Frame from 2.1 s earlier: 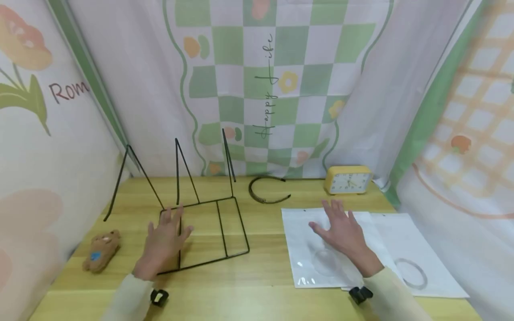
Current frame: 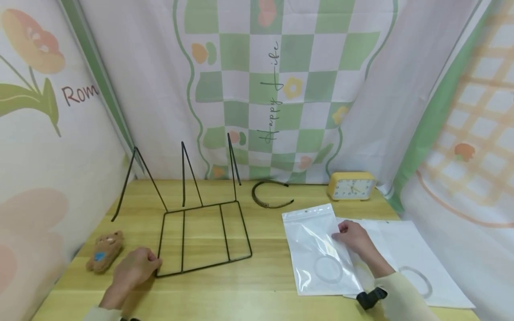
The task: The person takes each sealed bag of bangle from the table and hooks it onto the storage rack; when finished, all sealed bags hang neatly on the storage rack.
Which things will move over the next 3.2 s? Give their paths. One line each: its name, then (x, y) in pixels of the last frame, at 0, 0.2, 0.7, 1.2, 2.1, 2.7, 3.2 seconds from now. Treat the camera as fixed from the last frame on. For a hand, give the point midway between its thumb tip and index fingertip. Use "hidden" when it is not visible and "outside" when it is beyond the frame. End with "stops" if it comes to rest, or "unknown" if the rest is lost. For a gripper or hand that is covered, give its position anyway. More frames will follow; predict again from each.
sealed bag with white bangle: (320, 249) (319, 249) (320, 248) (297, 243) (270, 232) (243, 236) (221, 240)
right hand: (348, 234) (346, 228) (345, 229) (330, 221) (308, 221) (280, 222) (259, 225)

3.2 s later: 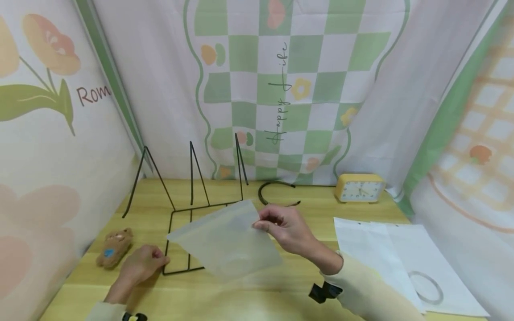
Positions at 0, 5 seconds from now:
sealed bag with white bangle: (228, 240) (153, 240)
right hand: (266, 225) (187, 226)

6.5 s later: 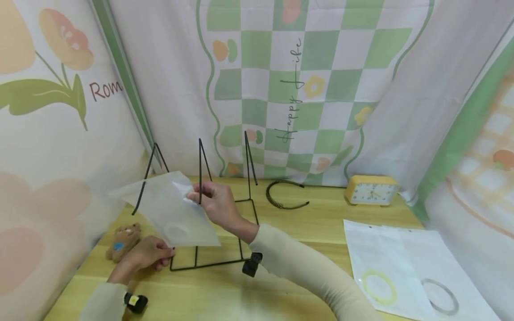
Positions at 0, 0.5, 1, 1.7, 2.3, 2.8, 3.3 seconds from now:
sealed bag with white bangle: (169, 208) (166, 202) (165, 193) (163, 188) (162, 184) (163, 180) (166, 178)
right hand: (200, 195) (200, 190) (201, 183) (197, 174) (198, 172) (198, 169) (209, 183)

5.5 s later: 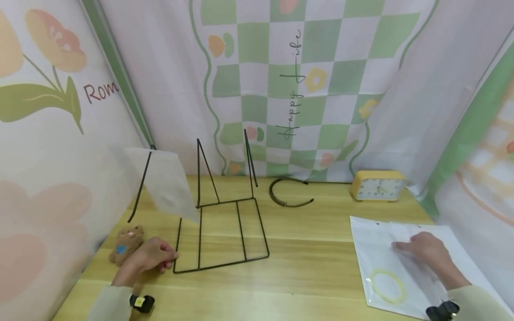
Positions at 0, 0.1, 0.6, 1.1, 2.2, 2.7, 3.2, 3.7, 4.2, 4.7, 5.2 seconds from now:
sealed bag with yellow bangle: (391, 265) (391, 265) (391, 265) (387, 264) (383, 257) (355, 252) (329, 236) (287, 236) (259, 241) (242, 236) (225, 233)
right hand: (415, 245) (414, 246) (414, 248) (418, 247) (406, 230) (385, 225) (360, 217) (318, 213) (288, 218) (263, 212) (253, 205)

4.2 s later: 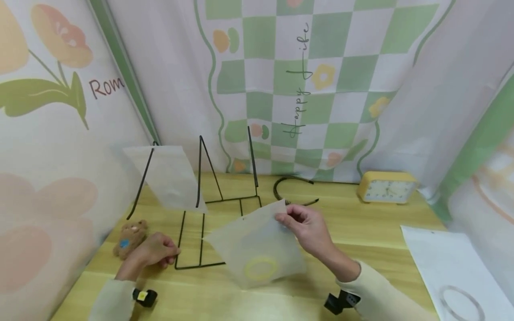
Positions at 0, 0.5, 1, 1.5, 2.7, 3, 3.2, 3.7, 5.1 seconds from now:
sealed bag with yellow bangle: (257, 244) (240, 238) (223, 236) (219, 228) (220, 217) (218, 209) (217, 202) (216, 194) (214, 183)
right hand: (290, 219) (264, 213) (254, 206) (250, 203) (249, 191) (249, 186) (248, 182) (243, 172) (238, 160)

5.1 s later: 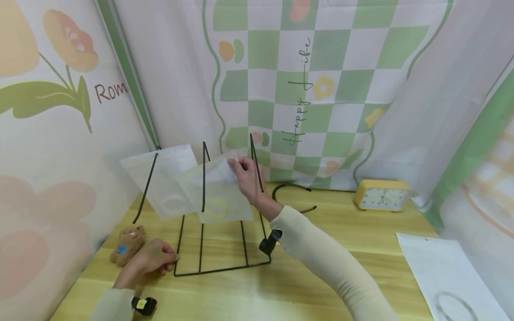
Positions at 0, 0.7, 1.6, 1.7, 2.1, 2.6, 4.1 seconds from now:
sealed bag with yellow bangle: (217, 188) (214, 187) (211, 204) (213, 206) (215, 209) (211, 198) (210, 176)
right hand: (241, 165) (237, 161) (233, 170) (234, 171) (231, 173) (241, 168) (244, 157)

